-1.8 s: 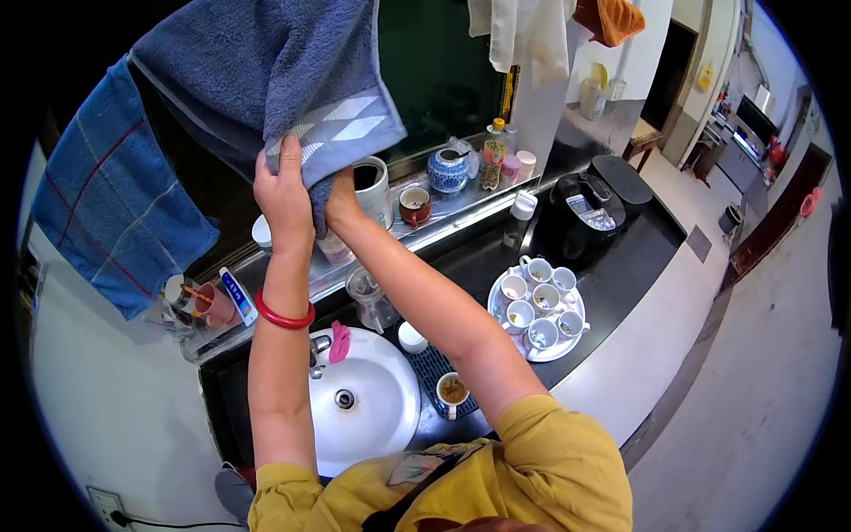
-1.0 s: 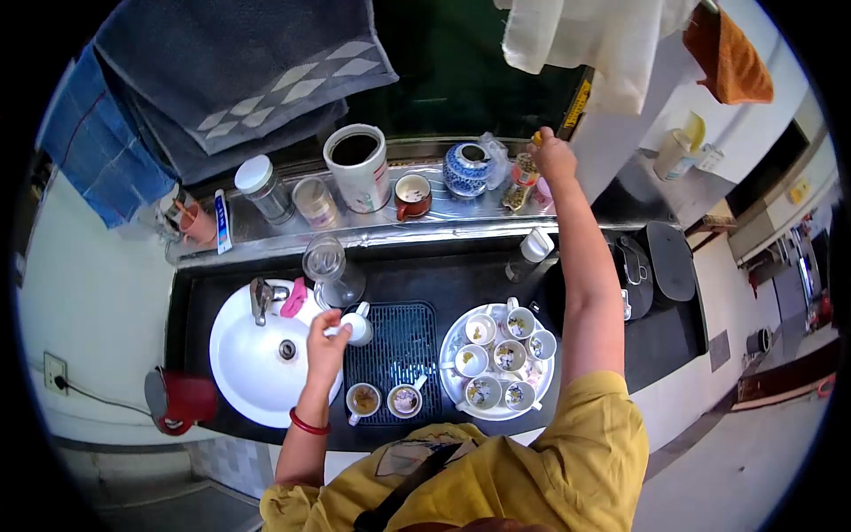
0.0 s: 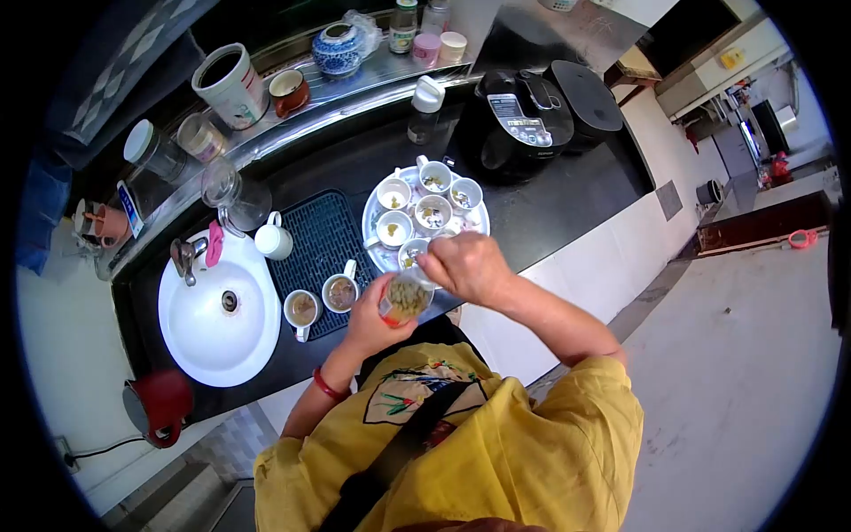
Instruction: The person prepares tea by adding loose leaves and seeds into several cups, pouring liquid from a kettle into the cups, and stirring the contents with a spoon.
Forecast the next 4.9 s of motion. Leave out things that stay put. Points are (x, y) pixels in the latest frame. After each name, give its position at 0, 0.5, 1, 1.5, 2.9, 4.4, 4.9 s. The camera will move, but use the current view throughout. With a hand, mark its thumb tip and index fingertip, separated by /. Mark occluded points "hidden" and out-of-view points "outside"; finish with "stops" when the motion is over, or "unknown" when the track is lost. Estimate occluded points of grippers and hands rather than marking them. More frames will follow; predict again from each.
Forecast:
clear bottle of beans with orange label: (406, 297) (459, 304) (472, 326) (457, 312) (440, 313) (399, 312) (398, 320)
yellow bottle cap: (445, 170) (502, 260) hidden hidden (512, 225) stops
left hand: (413, 322)/(394, 275) (467, 327)/(456, 286) (483, 340)/(489, 305) (480, 324)/(454, 294) (457, 326)/(430, 297) (409, 324)/(382, 298) (407, 331)/(382, 302)
right hand: (423, 263)/(442, 259) (499, 274)/(490, 257) (531, 252)/(536, 251) (513, 229)/(507, 222) (467, 246)/(459, 254) (411, 250)/(407, 256) (414, 258)/(410, 264)

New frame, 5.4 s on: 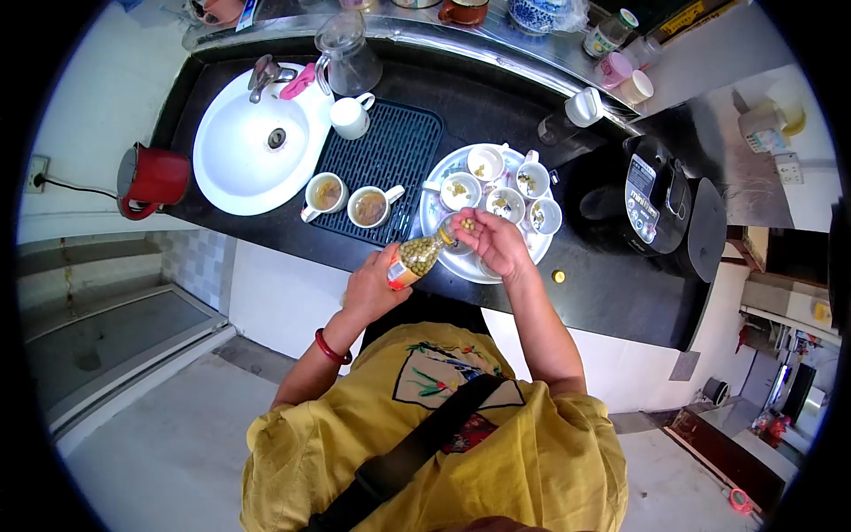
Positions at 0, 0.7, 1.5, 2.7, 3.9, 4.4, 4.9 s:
clear bottle of beans with orange label: (406, 266) (417, 277) (455, 289) (407, 283) (442, 199) (576, 30) (590, 24)
yellow bottle cap: (558, 277) (559, 272) (559, 265) (461, 256) (494, 156) (617, 7) outside
left hand: (407, 289)/(397, 244) (417, 304)/(407, 258) (456, 318)/(454, 272) (394, 323)/(425, 275) (440, 233)/(428, 165) (401, 211)/(393, 190) (403, 212)/(398, 200)
right hand: (479, 211)/(464, 212) (541, 205)/(541, 198) (557, 271)/(560, 263) (469, 266)/(461, 250) (478, 166)/(499, 157) (607, 3)/(627, 15) outside

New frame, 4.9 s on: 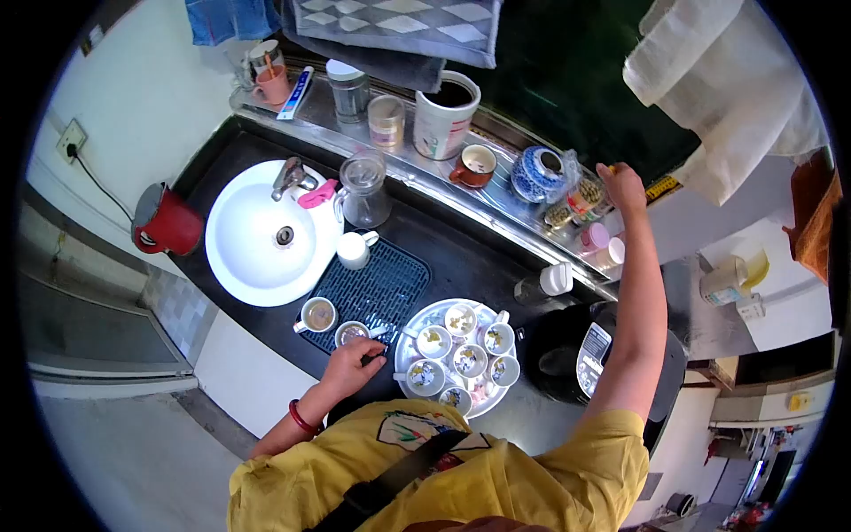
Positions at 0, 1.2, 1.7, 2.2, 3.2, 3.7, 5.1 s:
pinch of loose tea leaves: hidden hidden hidden hidden (458, 226) (439, 338) (467, 319)
left hand: (383, 360)/(381, 349) (297, 280)/(297, 275) (296, 281)/(296, 276) (297, 281)/(297, 276) (321, 322)/(322, 316) (351, 355)/(354, 348) (356, 370)/(358, 363)
right hand: (599, 166)/(616, 170) (438, 91)/(445, 92) (439, 87)/(445, 89) (441, 78)/(443, 81) (459, 217)/(460, 218) (442, 341)/(442, 337) (465, 321)/(470, 323)

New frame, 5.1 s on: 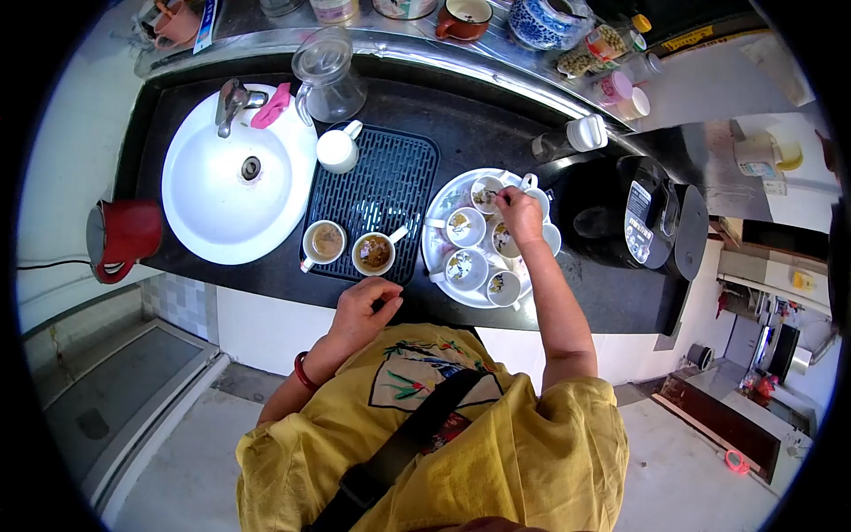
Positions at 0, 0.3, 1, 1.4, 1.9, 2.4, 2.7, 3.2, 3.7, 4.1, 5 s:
pinch of loose tea leaves: (497, 194) (489, 195) (469, 222) (469, 225) (478, 202) hidden hidden hidden hidden hidden hidden
right hand: (496, 197)/(501, 197) (495, 198)/(500, 197) (480, 223)/(473, 216) (474, 227)/(473, 222) (483, 202)/(481, 202) outside outside outside (355, 254)/(354, 251) (365, 274)/(366, 269) (104, 255)/(87, 244)

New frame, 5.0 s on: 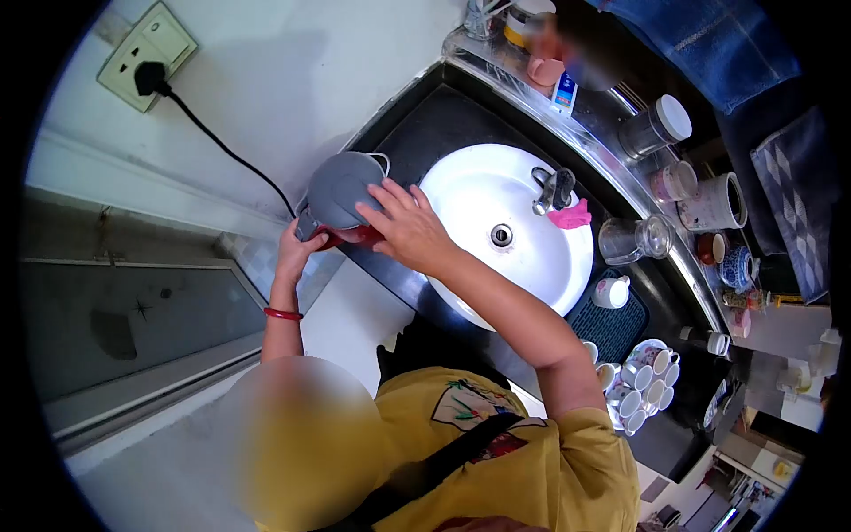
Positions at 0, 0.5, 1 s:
grey kettle lid: (346, 190) (345, 189) (415, 153)
right hand: (383, 240)/(367, 207) (365, 229)/(353, 194) (445, 178)/(435, 175)

